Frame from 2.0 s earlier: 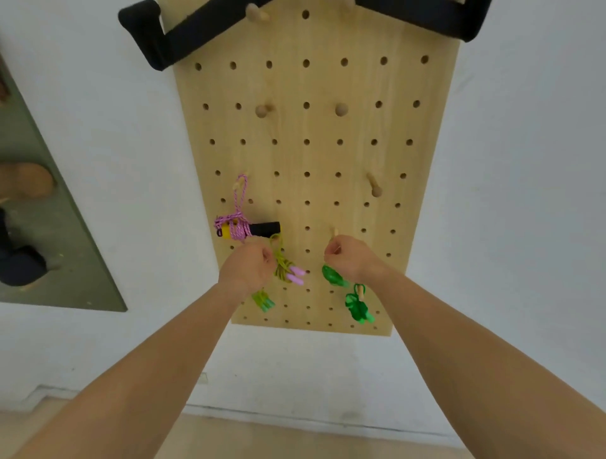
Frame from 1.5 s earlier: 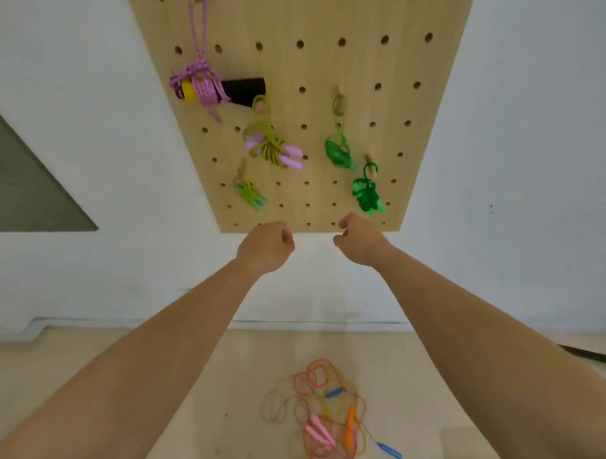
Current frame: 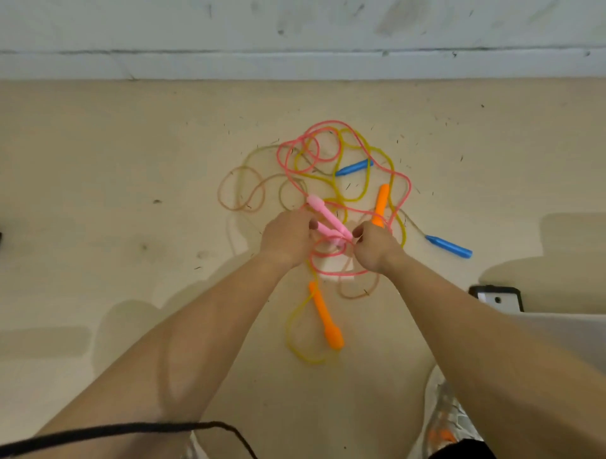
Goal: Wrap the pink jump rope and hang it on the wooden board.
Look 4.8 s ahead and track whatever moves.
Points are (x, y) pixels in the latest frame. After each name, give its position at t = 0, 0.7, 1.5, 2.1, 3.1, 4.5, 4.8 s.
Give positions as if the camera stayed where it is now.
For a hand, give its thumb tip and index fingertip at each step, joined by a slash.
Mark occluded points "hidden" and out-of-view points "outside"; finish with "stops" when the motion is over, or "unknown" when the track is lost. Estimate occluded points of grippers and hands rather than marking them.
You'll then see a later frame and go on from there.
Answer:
pink jump rope: (330, 221) (341, 217) (313, 39) (240, 86) (248, 109) (251, 79) (262, 58)
left hand: (312, 233)/(314, 226) (330, 218)/(331, 208) outside (131, 5)/(151, 75) outside outside unknown
right hand: (353, 241)/(357, 233) (350, 244)/(356, 222) (337, 173)/(331, 108) (395, 194)/(413, 195) (335, 192)/(290, 223) (429, 105)/(395, 121) (320, 255)/(309, 245)

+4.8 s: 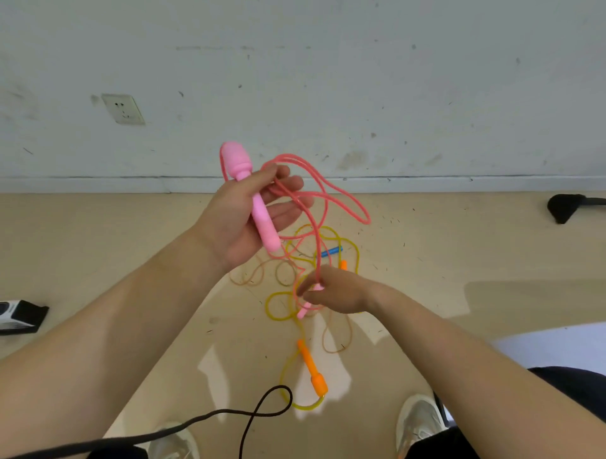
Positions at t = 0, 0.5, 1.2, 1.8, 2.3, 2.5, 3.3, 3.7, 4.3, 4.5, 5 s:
pink jump rope: (275, 203) (273, 244) (269, 220) (221, 215) (293, 259) (294, 255) (253, 209) (233, 225) (297, 255) (306, 261) (280, 248)
left hand: (275, 167)/(285, 174) (285, 242)/(283, 251) (278, 189)/(288, 197) (235, 189)/(241, 195) (306, 249)/(308, 259) (312, 241)/(311, 243) (266, 177)/(270, 184) (239, 192)/(237, 196) (312, 240)/(314, 244) (324, 254)/(327, 257) (282, 234)/(279, 247)
right hand: (304, 297)/(298, 294) (321, 208)/(316, 216) (365, 239)/(350, 238) (304, 289)/(303, 301) (350, 201)/(338, 207) (353, 212)/(344, 217) (283, 327)/(293, 293) (292, 323)/(289, 337) (324, 219)/(319, 230) (342, 215)/(337, 224) (334, 228)/(332, 240)

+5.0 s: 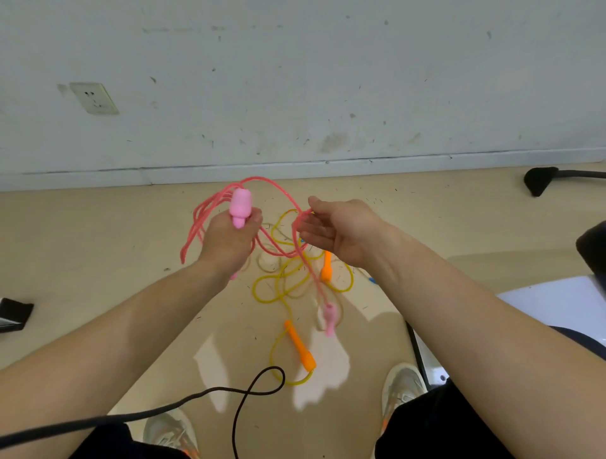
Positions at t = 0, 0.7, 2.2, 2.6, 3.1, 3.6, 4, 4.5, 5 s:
pink jump rope: (256, 225) (269, 234) (264, 250) (272, 243) (261, 258) (261, 279) (251, 282) (286, 294) (296, 312)
left hand: (258, 211)/(256, 225) (265, 209)/(270, 214) (256, 234)/(242, 247) (272, 181)/(279, 201) (265, 210)/(278, 212) (293, 239)/(289, 244) (272, 263)/(274, 264) (286, 232)/(306, 260) (306, 265)/(322, 287)
right hand: (306, 202)/(305, 214) (320, 214)/(309, 226) (322, 214)/(316, 238) (290, 189)/(279, 200) (278, 216)/(275, 213) (269, 241)/(278, 206) (293, 223)/(304, 249) (289, 235)/(289, 228) (309, 239)/(306, 222)

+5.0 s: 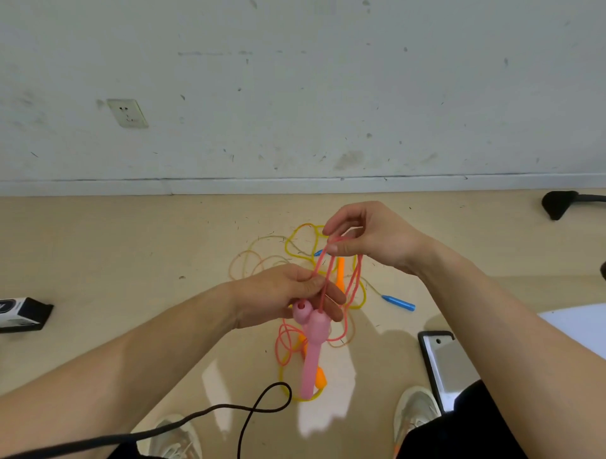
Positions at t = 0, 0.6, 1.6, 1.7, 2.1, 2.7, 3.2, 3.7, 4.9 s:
pink jump rope: (315, 324) (294, 272) (298, 282) (292, 278) (298, 265) (301, 240) (294, 241) (282, 256) (309, 296)
left hand: (327, 278)/(341, 300) (282, 221)/(299, 228) (296, 236)/(306, 222) (291, 237)/(298, 219) (292, 224)/(297, 211) (289, 228)/(280, 206) (267, 220)/(266, 197) (278, 226)/(290, 206) (315, 291)/(306, 225)
right hand: (329, 252)/(327, 236) (310, 241)/(308, 261) (300, 252)/(310, 263) (300, 252)/(307, 270) (300, 253)/(300, 249) (291, 254)/(289, 253) (284, 269)/(279, 267) (315, 252)/(299, 274) (307, 276)/(319, 283)

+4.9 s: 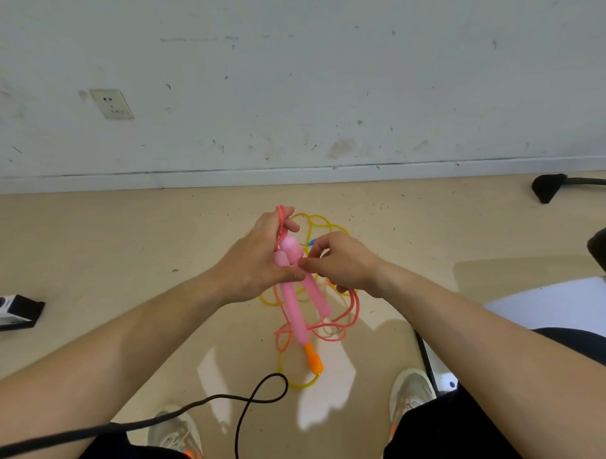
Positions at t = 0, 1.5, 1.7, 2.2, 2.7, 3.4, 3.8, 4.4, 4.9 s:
pink jump rope: (300, 279) (291, 222) (288, 219) (291, 214) (286, 213) (290, 275) (292, 242) (293, 225) (289, 225)
left hand: (306, 274)/(295, 208) (285, 204)/(246, 192) (279, 201)/(242, 187) (289, 196)/(241, 195) (273, 204)/(270, 203) (290, 266)/(292, 212) (291, 228)/(275, 186) (282, 207)/(243, 192) (288, 207)/(241, 193)
right hand: (298, 259)/(310, 266) (292, 249)/(298, 244) (305, 225)/(290, 247) (288, 236)/(287, 239) (288, 241)/(298, 262) (299, 244)/(311, 262) (307, 243)/(294, 249) (287, 237)/(283, 237) (283, 236)/(279, 241)

